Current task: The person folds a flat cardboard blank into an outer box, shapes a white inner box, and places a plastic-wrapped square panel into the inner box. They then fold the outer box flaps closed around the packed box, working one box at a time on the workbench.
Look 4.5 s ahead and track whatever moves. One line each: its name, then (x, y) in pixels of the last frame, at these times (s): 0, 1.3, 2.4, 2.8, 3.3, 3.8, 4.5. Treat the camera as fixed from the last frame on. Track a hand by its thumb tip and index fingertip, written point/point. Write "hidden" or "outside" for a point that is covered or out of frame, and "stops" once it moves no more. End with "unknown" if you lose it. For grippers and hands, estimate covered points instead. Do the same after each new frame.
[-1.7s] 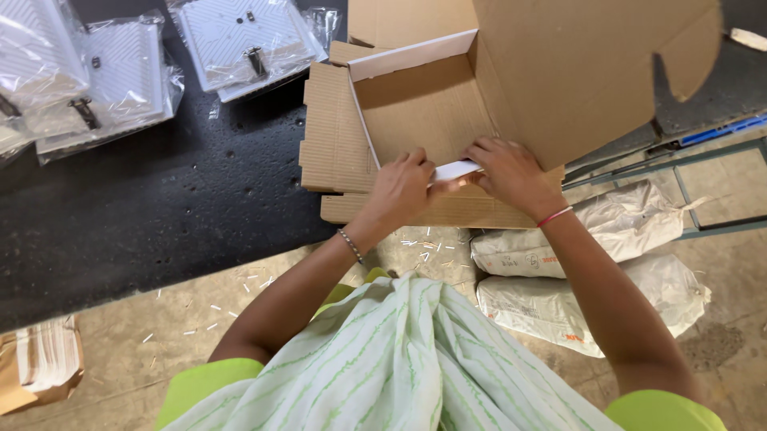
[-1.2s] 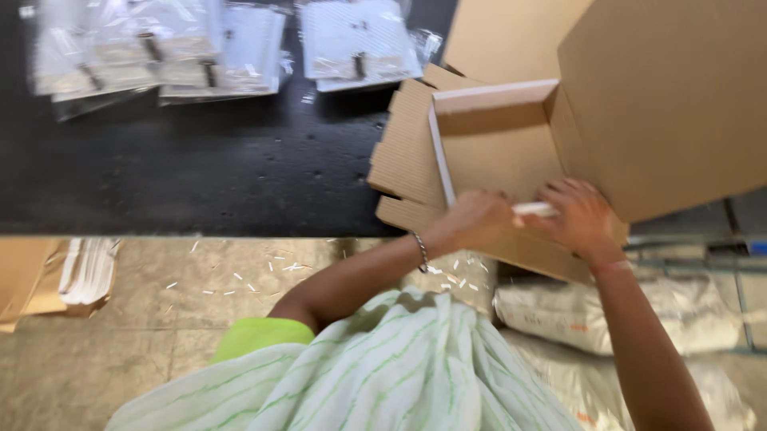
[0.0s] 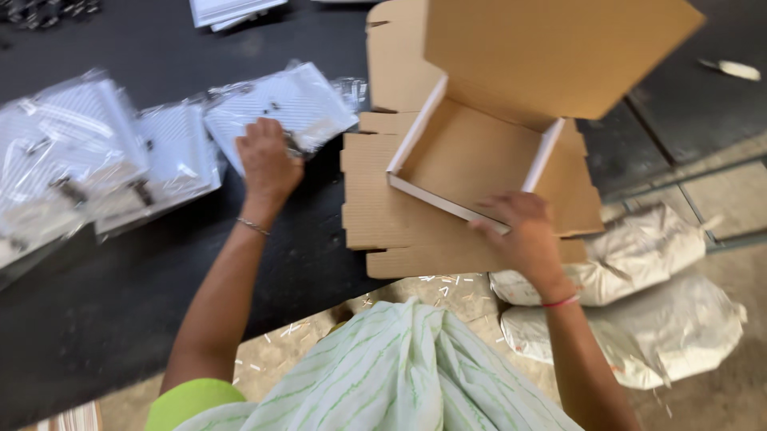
white cardboard box: (475, 156) (460, 163) (464, 172) (464, 168) (486, 164) (479, 103) (479, 93)
plastic-wrapped square panel: (280, 117) (461, 168) hidden hidden hidden hidden hidden
left hand: (289, 152)/(277, 129) (436, 184)/(453, 165) (391, 149)/(408, 145) (395, 228)/(407, 171) (404, 171)/(391, 120) (404, 76)/(399, 55) (405, 1)/(397, 24)
right hand: (480, 223)/(484, 208) (561, 208)/(563, 199) (542, 191)/(534, 168) (498, 247)/(519, 195) (581, 172)/(593, 139) (592, 95)/(598, 58) (600, 28)/(600, 24)

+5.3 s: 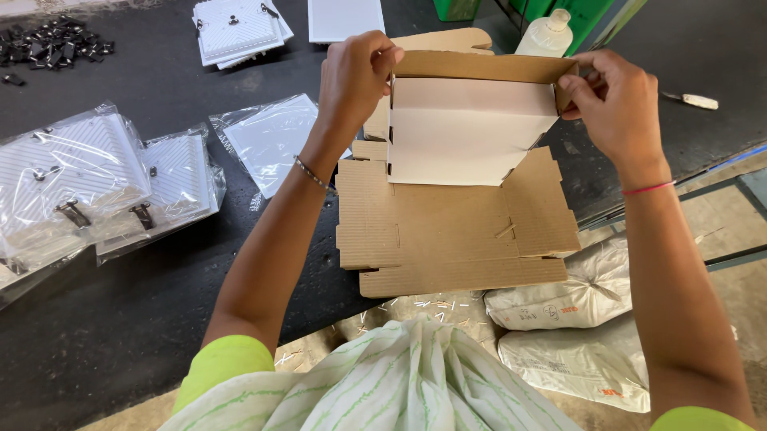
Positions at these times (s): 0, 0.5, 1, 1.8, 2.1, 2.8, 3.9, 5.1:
white cardboard box: (467, 122) (461, 130) (462, 133) (476, 130) (473, 131) (463, 132) (442, 236) outside
left hand: (399, 47)/(393, 59) (399, 107)/(388, 111) (468, 85)/(457, 72) (483, 82)/(458, 92) (488, 79)/(453, 98) (473, 79)/(443, 97) (388, 291)/(365, 259) outside
right hand: (565, 78)/(570, 59) (545, 119)/(555, 116) (529, 155)/(555, 136) (384, 149)/(388, 130) (375, 205)/(379, 200) (398, 212)/(389, 211) (497, 247)/(481, 240) outside

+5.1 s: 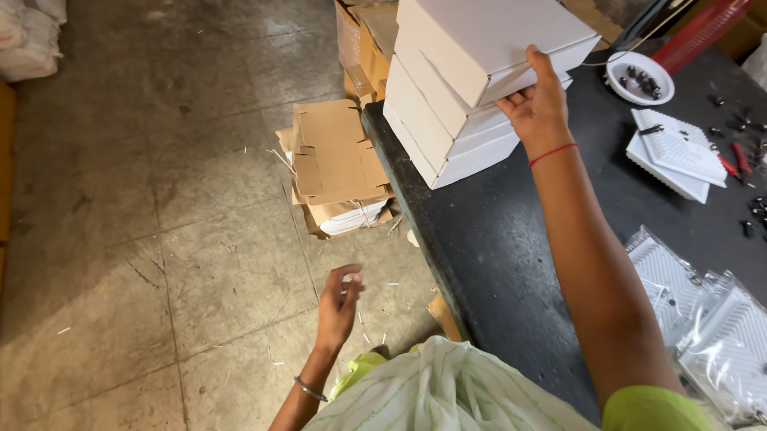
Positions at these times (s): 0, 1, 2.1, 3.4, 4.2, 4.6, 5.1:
white cardboard box: (494, 38) (478, 56) hidden hidden hidden hidden hidden
left hand: (359, 278)/(359, 269) (425, 307)/(429, 304) outside outside outside outside outside
right hand: (533, 49)/(522, 52) (562, 225)/(562, 206) outside outside outside outside outside

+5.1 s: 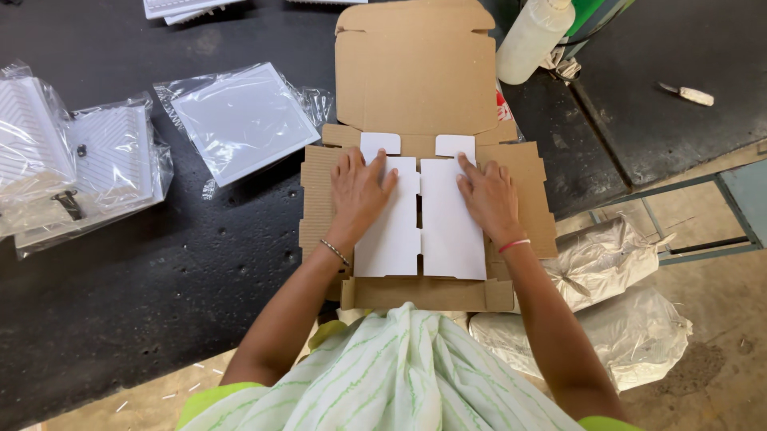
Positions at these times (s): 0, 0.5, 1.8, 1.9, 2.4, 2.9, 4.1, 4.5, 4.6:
white cardboard box: (419, 198) (423, 200) (431, 203) (428, 201) (429, 191) (424, 188) (432, 186) (429, 213) (427, 214)
left hand: (394, 172)/(381, 152) (353, 129)/(362, 146) (389, 301)/(387, 271) (383, 294)/(382, 264) (333, 258)/(326, 239) (391, 295)/(405, 268) (347, 106)/(368, 117) (329, 135)/(356, 153) (330, 146)/(358, 164)
right hand: (460, 181)/(461, 159) (484, 126)/(477, 150) (429, 328)/(425, 305) (431, 315)/(425, 287) (447, 288)/(435, 271) (452, 312)/(465, 279) (475, 270)/(457, 260) (450, 306)/(453, 287) (456, 306)/(453, 292)

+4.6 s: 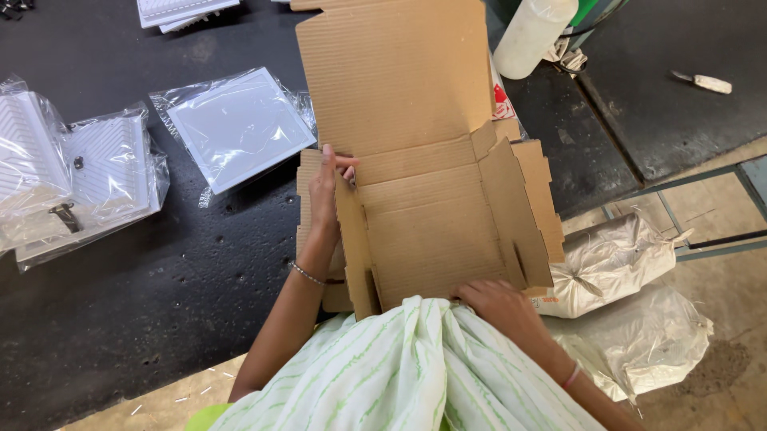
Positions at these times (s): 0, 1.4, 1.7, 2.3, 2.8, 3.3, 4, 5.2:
white cardboard box: (427, 218) (431, 206) (440, 172) (445, 168) (444, 165) (473, 143) (459, 170) (396, 155)
left hand: (325, 151)/(355, 168) (354, 171)/(349, 150) (369, 146)/(348, 122) (388, 140)/(345, 129) (369, 157)/(345, 136) (457, 212)/(439, 189) (364, 159)/(377, 128) (362, 210)/(370, 205)
right hand: (458, 312)/(454, 298) (476, 275)/(461, 269) (453, 244)/(440, 230) (427, 252)/(436, 236) (404, 234)/(407, 220) (457, 219)/(475, 211) (417, 259)/(434, 243) (483, 224)/(473, 213)

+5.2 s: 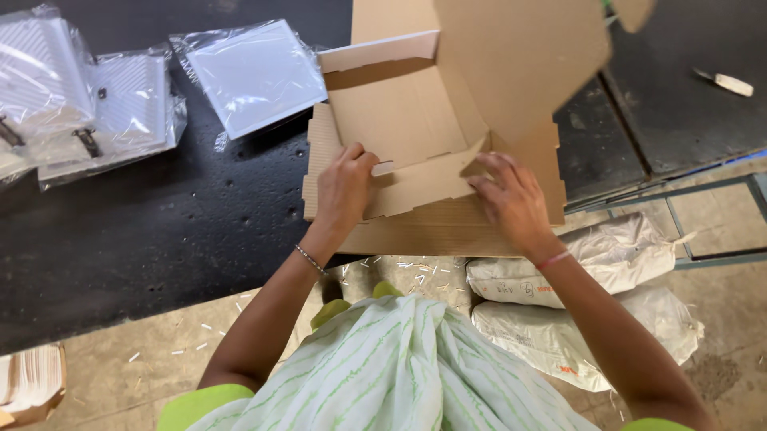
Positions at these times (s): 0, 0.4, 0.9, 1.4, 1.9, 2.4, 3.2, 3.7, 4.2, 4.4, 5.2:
white cardboard box: (405, 117) (408, 117) (407, 111) (406, 108) (405, 111) (450, 124) (435, 145) (448, 145) (434, 143) stops
plastic-wrapped square panel: (255, 78) (255, 78) (255, 78) (255, 78) (255, 78) (255, 78) (266, 25) (461, 130) (439, 146) (431, 141) (426, 159)
left hand: (367, 169)/(375, 165) (421, 216)/(389, 178) (404, 178)/(393, 171) (406, 161)/(402, 151) (417, 168)/(404, 170) (333, 108)/(290, 91) (251, 65)/(219, 52) (393, 178)/(412, 133) (408, 175)/(423, 160) (401, 179)/(422, 155) (376, 101)/(373, 96)
right hand: (483, 194)/(475, 181) (482, 189)/(474, 175) (479, 160)/(461, 152) (457, 153)/(449, 135) (429, 174)/(444, 155) (501, 179)/(507, 154) (511, 168)/(498, 151) (506, 190)/(513, 181) (543, 167)/(535, 158) (535, 168)/(529, 161) (440, 198)/(443, 185)

